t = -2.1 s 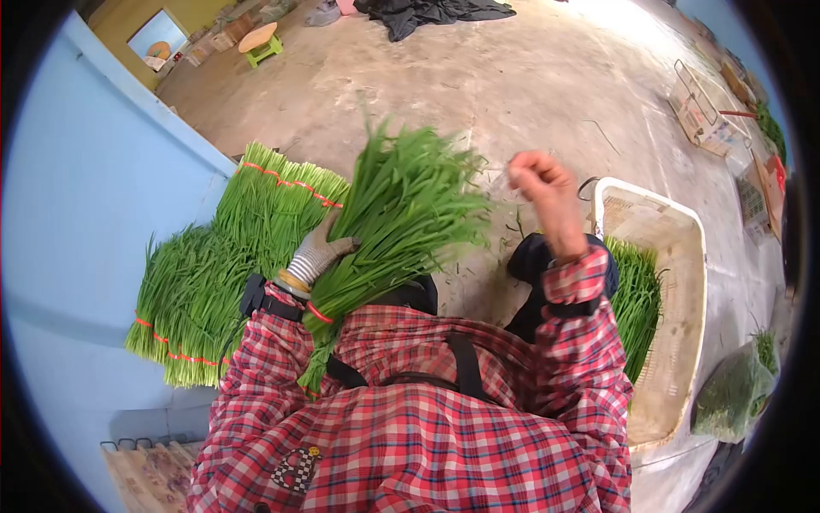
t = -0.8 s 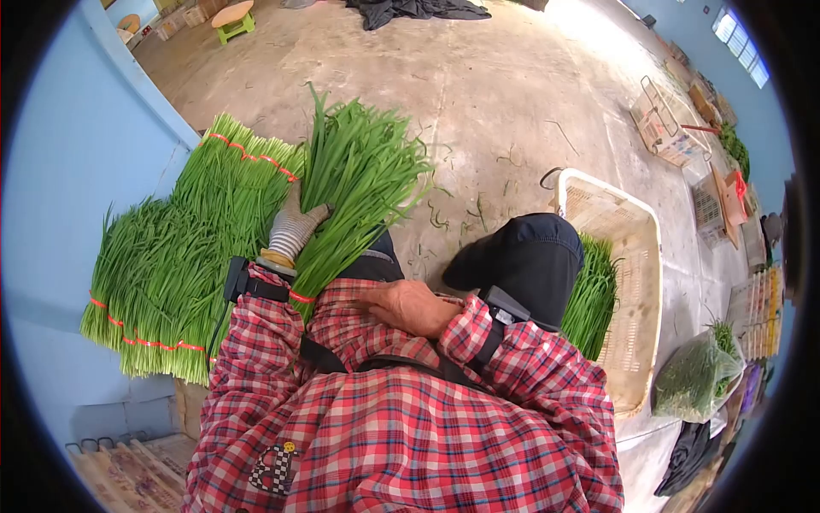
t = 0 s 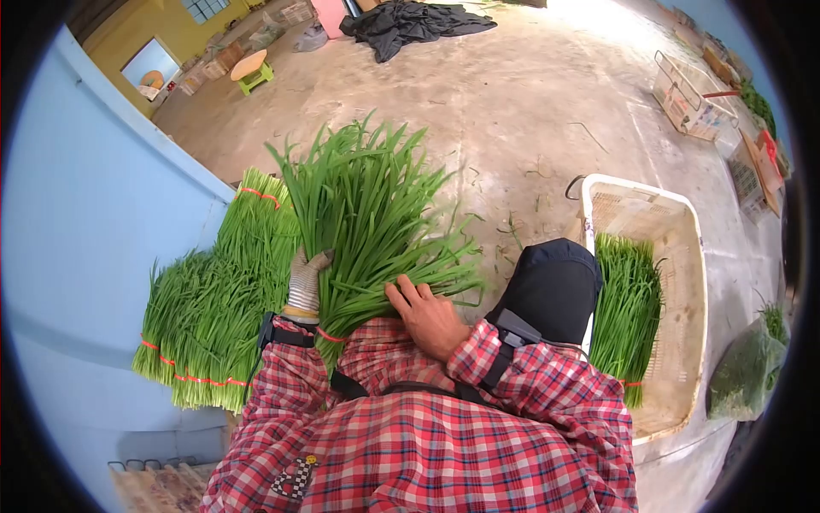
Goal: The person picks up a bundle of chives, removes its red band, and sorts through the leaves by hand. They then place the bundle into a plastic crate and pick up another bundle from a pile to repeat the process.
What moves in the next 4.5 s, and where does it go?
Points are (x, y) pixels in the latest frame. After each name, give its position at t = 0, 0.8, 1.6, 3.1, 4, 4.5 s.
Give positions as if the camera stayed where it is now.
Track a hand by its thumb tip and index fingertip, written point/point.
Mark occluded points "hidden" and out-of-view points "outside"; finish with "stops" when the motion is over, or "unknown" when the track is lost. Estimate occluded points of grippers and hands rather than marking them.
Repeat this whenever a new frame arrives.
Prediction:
chive bundle with red band: (363, 244) (397, 229) (390, 234) (396, 248) (399, 249) (385, 250)
left hand: (331, 255)/(323, 236) (361, 240)/(356, 222) (358, 245)/(356, 235) (400, 298)/(401, 260) (392, 308)/(391, 268) (393, 313)/(387, 276)
right hand: (410, 314)/(393, 282) (409, 311)/(409, 269) (428, 292)/(424, 258) (447, 353)/(443, 350) (495, 228)/(496, 215) (511, 198)/(502, 204)

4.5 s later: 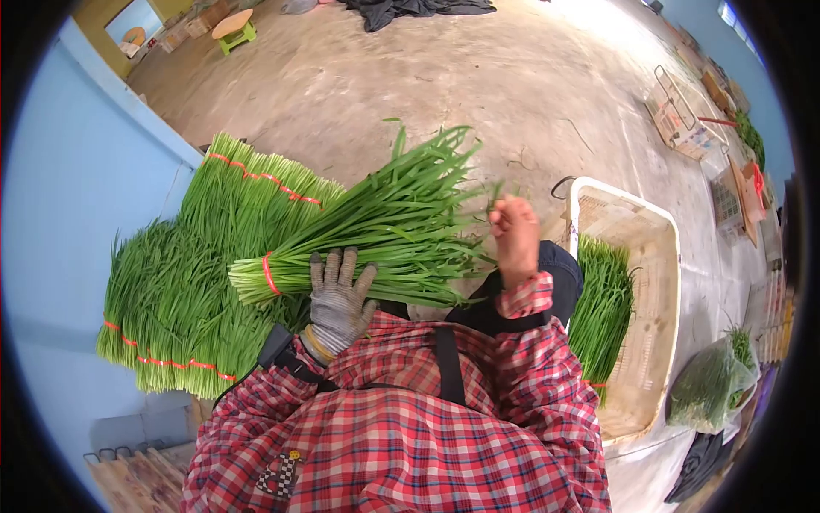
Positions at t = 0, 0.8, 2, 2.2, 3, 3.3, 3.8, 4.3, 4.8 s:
chive bundle with red band: (369, 237) (381, 259) (389, 270) (387, 272) (407, 258) (391, 242) (387, 242) (393, 250) (367, 269)
left hand: (372, 306)/(370, 266) (359, 340)/(366, 327) (367, 257)/(355, 236) (366, 258)/(354, 237) (393, 247)/(376, 227) (346, 220)/(338, 219) (349, 222)/(337, 215) (346, 215)/(338, 210) (316, 261)/(309, 233)
right hand: (511, 196)/(500, 200) (419, 325)/(390, 293) (424, 267)/(416, 251) (408, 267)/(402, 254) (396, 293)/(394, 287) (563, 174)/(565, 158) (394, 264)/(384, 238) (393, 334)/(393, 270) (410, 303)/(407, 258)

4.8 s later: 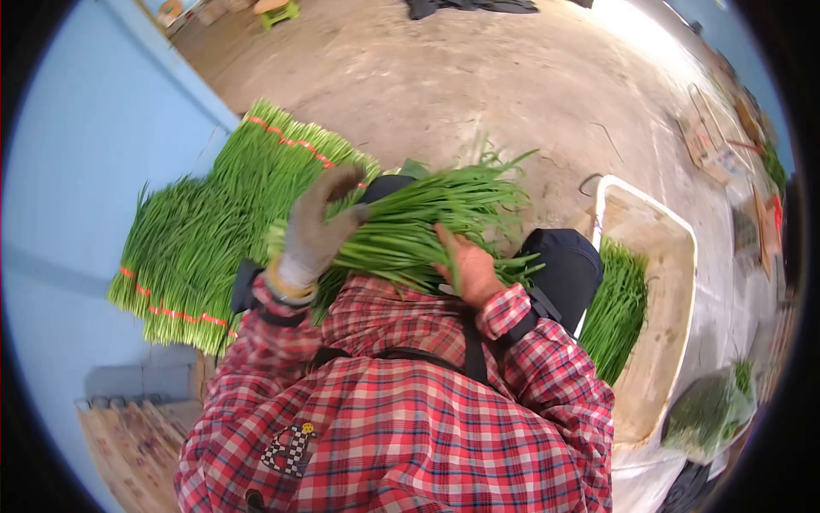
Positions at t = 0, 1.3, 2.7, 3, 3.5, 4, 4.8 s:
chive bundle with red band: (400, 231) (598, 194) (582, 338) (571, 334) (566, 338) hidden hidden
left hand: (362, 200)/(357, 175) (568, 190)/(605, 139) (460, 221)/(477, 199) (454, 235)/(470, 217) (462, 239)/(476, 226) (324, 215)/(331, 205) (374, 207)/(360, 206)
right hand: (438, 269)/(440, 224) (656, 332)/(705, 287) (546, 368)/(576, 348) (534, 374)/(564, 355) (545, 374)/(557, 364) (569, 332)/(586, 324) (610, 260)/(624, 255)

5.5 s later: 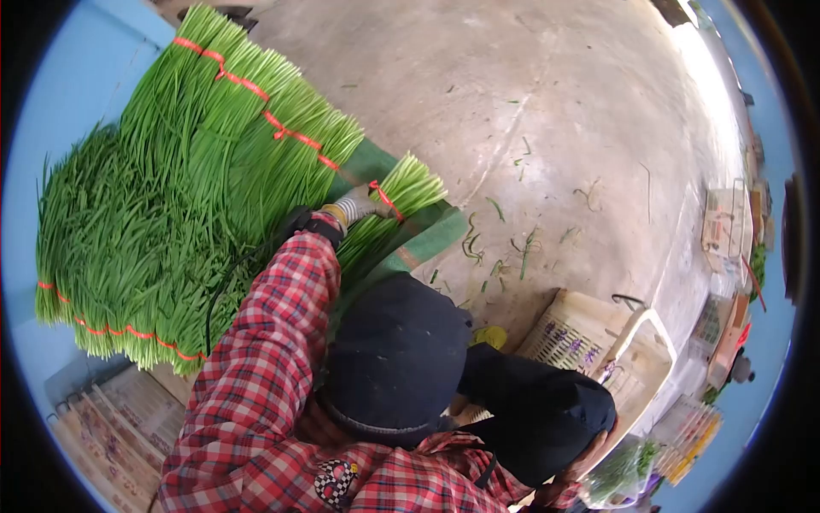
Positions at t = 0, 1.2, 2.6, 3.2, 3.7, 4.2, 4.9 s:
chive bundle with red band: (365, 228) (693, 431) (637, 481) (662, 462) (586, 462) (515, 381) (461, 341)

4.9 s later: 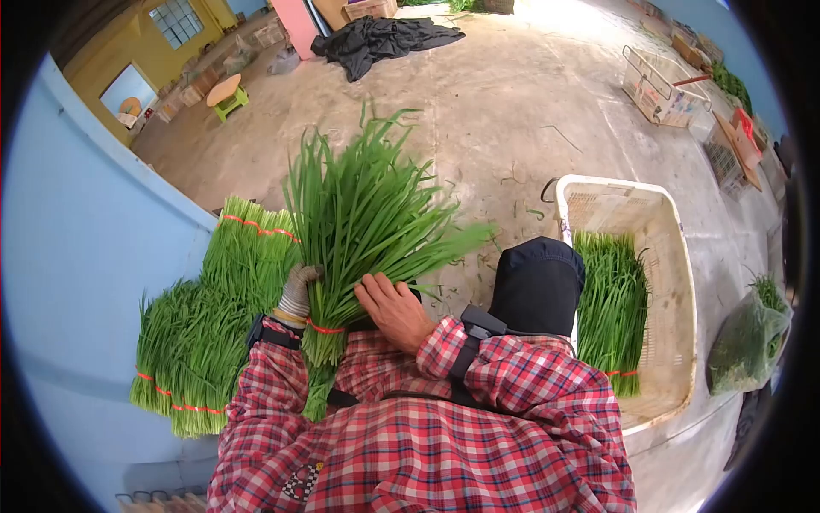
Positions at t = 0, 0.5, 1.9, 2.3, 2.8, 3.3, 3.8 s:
chive bundle with red band: (359, 244) (360, 246) (374, 264) (375, 267) (376, 267) (390, 277) (373, 264)
left hand: (316, 268)/(328, 255) (329, 260)/(331, 252) (368, 316)/(355, 277) (366, 324)/(356, 290) (363, 341)/(360, 315) (363, 285)/(356, 251) (355, 235)/(345, 216)
right hand: (377, 311)/(359, 283) (383, 313)/(365, 285) (455, 349)/(453, 335) (445, 345)/(436, 330) (375, 307)/(358, 279) (387, 335)/(370, 304) (387, 335)/(365, 308)

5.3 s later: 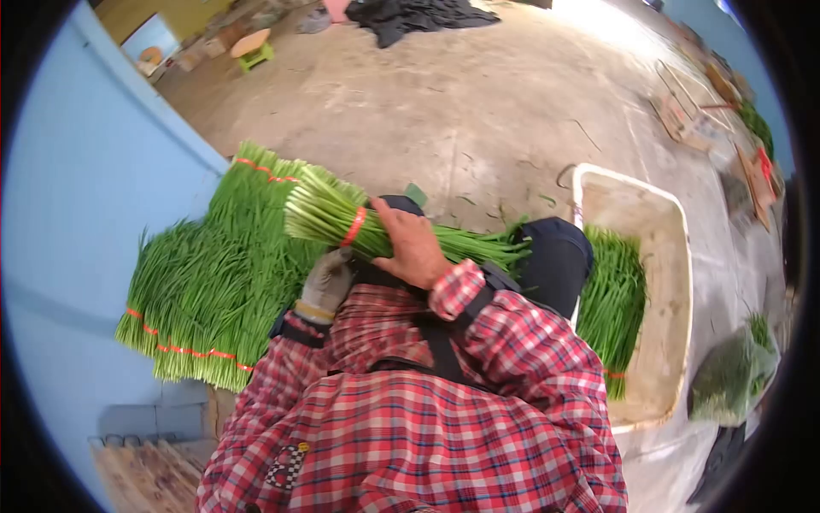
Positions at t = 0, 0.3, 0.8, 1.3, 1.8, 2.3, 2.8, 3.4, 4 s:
chive bundle with red band: (400, 235) (394, 239) (399, 244) (433, 231) (728, 247) (646, 331) (643, 285) (640, 290) (667, 283)
left hand: (346, 262)/(349, 245) (361, 233)/(360, 207) (369, 238)/(365, 208) (352, 220)/(365, 203) (376, 143)/(374, 112) (322, 208)/(323, 199) (316, 210)/(317, 212) (314, 201)/(315, 206) (325, 200)/(328, 202)
right hand: (375, 264)/(374, 201) (388, 234)/(397, 181) (409, 210)/(411, 204) (405, 250)/(432, 177) (730, 246)/(763, 209) (643, 331)/(665, 307) (633, 277)/(654, 257) (630, 279)/(649, 263) (583, 248)/(587, 235)

